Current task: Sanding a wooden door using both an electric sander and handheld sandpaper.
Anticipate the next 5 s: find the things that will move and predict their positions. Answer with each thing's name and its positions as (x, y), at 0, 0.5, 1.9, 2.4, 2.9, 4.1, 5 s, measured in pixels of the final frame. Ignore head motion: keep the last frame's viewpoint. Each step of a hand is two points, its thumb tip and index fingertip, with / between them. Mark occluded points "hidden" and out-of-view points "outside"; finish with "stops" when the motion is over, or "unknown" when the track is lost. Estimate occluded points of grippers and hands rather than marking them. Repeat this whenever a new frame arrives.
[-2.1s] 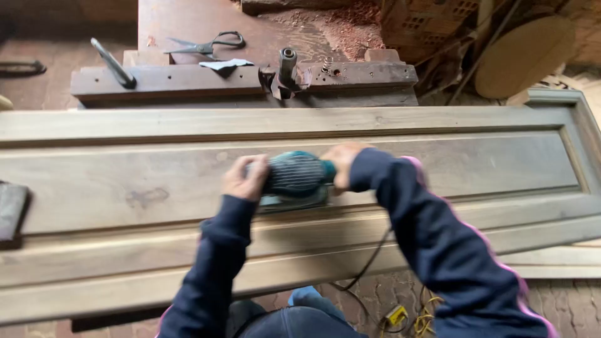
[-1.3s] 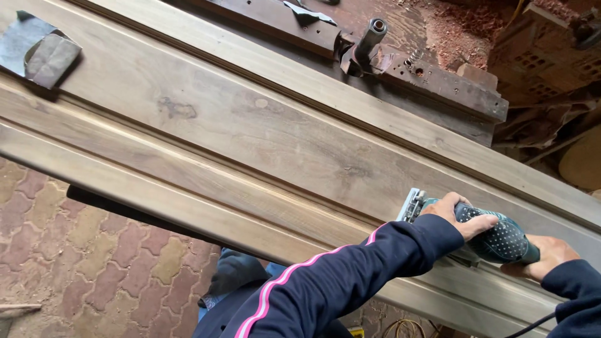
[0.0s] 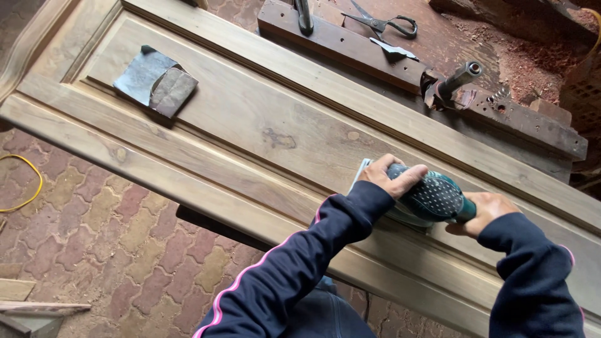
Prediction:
teal electric sander: (427, 197) (353, 161) outside outside (536, 244) (449, 194) outside
left hand: (423, 172)/(401, 177) (339, 128)/(333, 134) outside outside/(582, 260) (552, 223)/(509, 222) (440, 156)/(430, 165) outside
right hand: (446, 230)/(451, 211) (381, 193)/(379, 171) outside outside (549, 274)/(549, 251) (479, 226)/(470, 199) outside

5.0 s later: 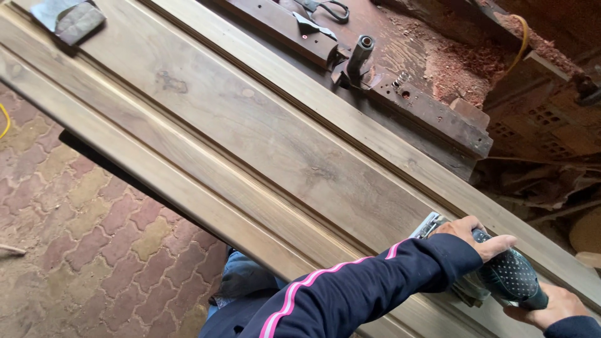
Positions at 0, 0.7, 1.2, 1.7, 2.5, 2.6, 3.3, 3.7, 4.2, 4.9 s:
teal electric sander: (496, 272) (421, 198) (319, 130) (226, 87) (445, 249) (478, 278) (457, 265) (403, 219) (313, 157) (166, 64)
left hand: (512, 244)/(476, 235) (411, 161)/(394, 168) (288, 80)/(287, 98) (197, 34)/(206, 56) (433, 220)/(417, 207) (472, 257)/(449, 235) (459, 230)/(431, 229) (389, 186)/(375, 186) (285, 109)/(287, 116) (140, 15)/(146, 29)
right hand: (510, 313)/(520, 293) (443, 235)/(448, 218) (344, 163)/(354, 151) (252, 123)/(262, 110) (459, 292)/(470, 271) (493, 325)/(504, 307) (470, 304)/(479, 284) (420, 257)/(433, 245) (336, 194)/(351, 183) (189, 97)/(199, 84)

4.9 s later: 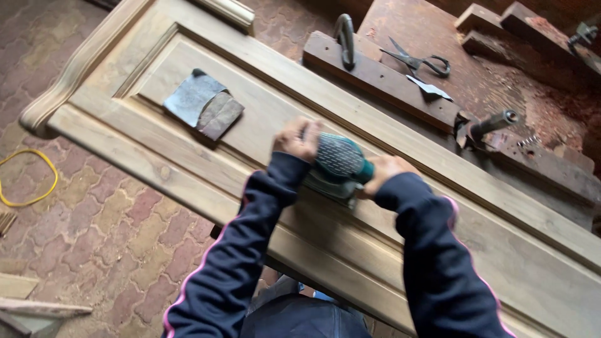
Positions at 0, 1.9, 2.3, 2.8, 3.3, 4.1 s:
teal electric sander: (335, 162) hidden hidden hidden hidden outside
light blue sandpaper: (192, 97) (192, 97) (192, 97) (192, 97) (191, 79) (235, 101)
folded gray-brown sandpaper: (221, 116) (221, 116) (221, 116) (214, 104) (301, 99) (410, 217)
left hand: (318, 121)/(314, 129) (478, 274)/(464, 231) (314, 255)/(305, 227) (189, 226)/(181, 200) (211, 130)/(193, 84) (239, 122)/(250, 106)

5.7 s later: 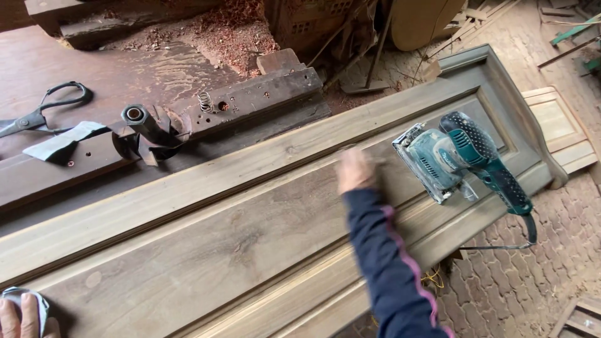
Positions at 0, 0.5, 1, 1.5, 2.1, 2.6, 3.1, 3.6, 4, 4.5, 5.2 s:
light blue sandpaper: (23, 308) (22, 307) (20, 305) (23, 316) (24, 320) (25, 321) (22, 323) stops
folded gray-brown sandpaper: (355, 161) (372, 143) (370, 149) (325, 222) (320, 236) (290, 223) (276, 216) (249, 240) (131, 326) (146, 321) (164, 305)
right hand: (342, 166)/(342, 163) (360, 148)/(361, 143) (352, 153)/(357, 151) (315, 238)/(311, 222) (297, 250)/(293, 236) (270, 233)/(270, 226) (255, 228)/(255, 227) (246, 252)/(238, 244) (141, 331)/(120, 323) (163, 332)/(146, 312) (163, 321)/(146, 306)

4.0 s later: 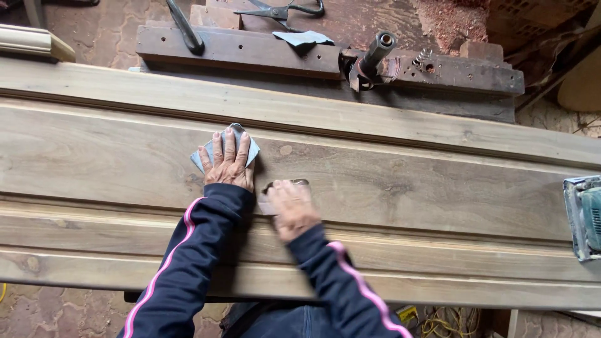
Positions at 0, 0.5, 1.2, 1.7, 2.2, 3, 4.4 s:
light blue sandpaper: (226, 150) (225, 146) (223, 149) (207, 156) (470, 213) (315, 176) (404, 176)
folded gray-brown sandpaper: (285, 195) (294, 199) (315, 195) (305, 212) (526, 217) (410, 169) (542, 195)
left hand: (254, 161)/(246, 133) (253, 161)/(243, 131) (247, 166)/(243, 137) (230, 176)/(229, 147) (459, 232)/(487, 218) (319, 204)/(336, 177) (405, 200)/(428, 176)
right hand: (292, 203)/(286, 188) (305, 213)/(304, 191) (312, 206)/(309, 186) (315, 225)/(311, 203) (509, 212)/(523, 203) (411, 178)/(410, 167) (529, 195)/(538, 188)

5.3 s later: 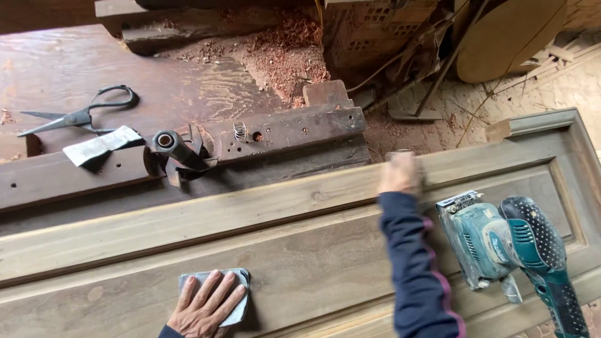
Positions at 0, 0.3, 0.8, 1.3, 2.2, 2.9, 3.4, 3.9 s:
light blue sandpaper: (216, 295) (215, 296) (218, 295) (204, 303) (140, 325) (141, 328) (103, 277) (302, 188)
folded gray-brown sandpaper: (402, 162) (359, 186) (341, 200) (292, 201) (180, 209) (255, 200) (270, 220) (378, 256)
left hand: (232, 321)/(241, 287) (229, 325)/(240, 288) (230, 327)/(241, 285) outside/(218, 299) outside/(160, 319) outside/(162, 321) (120, 294)/(109, 266) (322, 202)/(318, 174)
right hand: (385, 164)/(387, 161) (351, 197)/(349, 180) (331, 214)/(331, 197) (288, 211)/(279, 194) (174, 226)/(167, 207) (254, 213)/(246, 196) (260, 230)/(254, 221) (360, 264)/(367, 246)

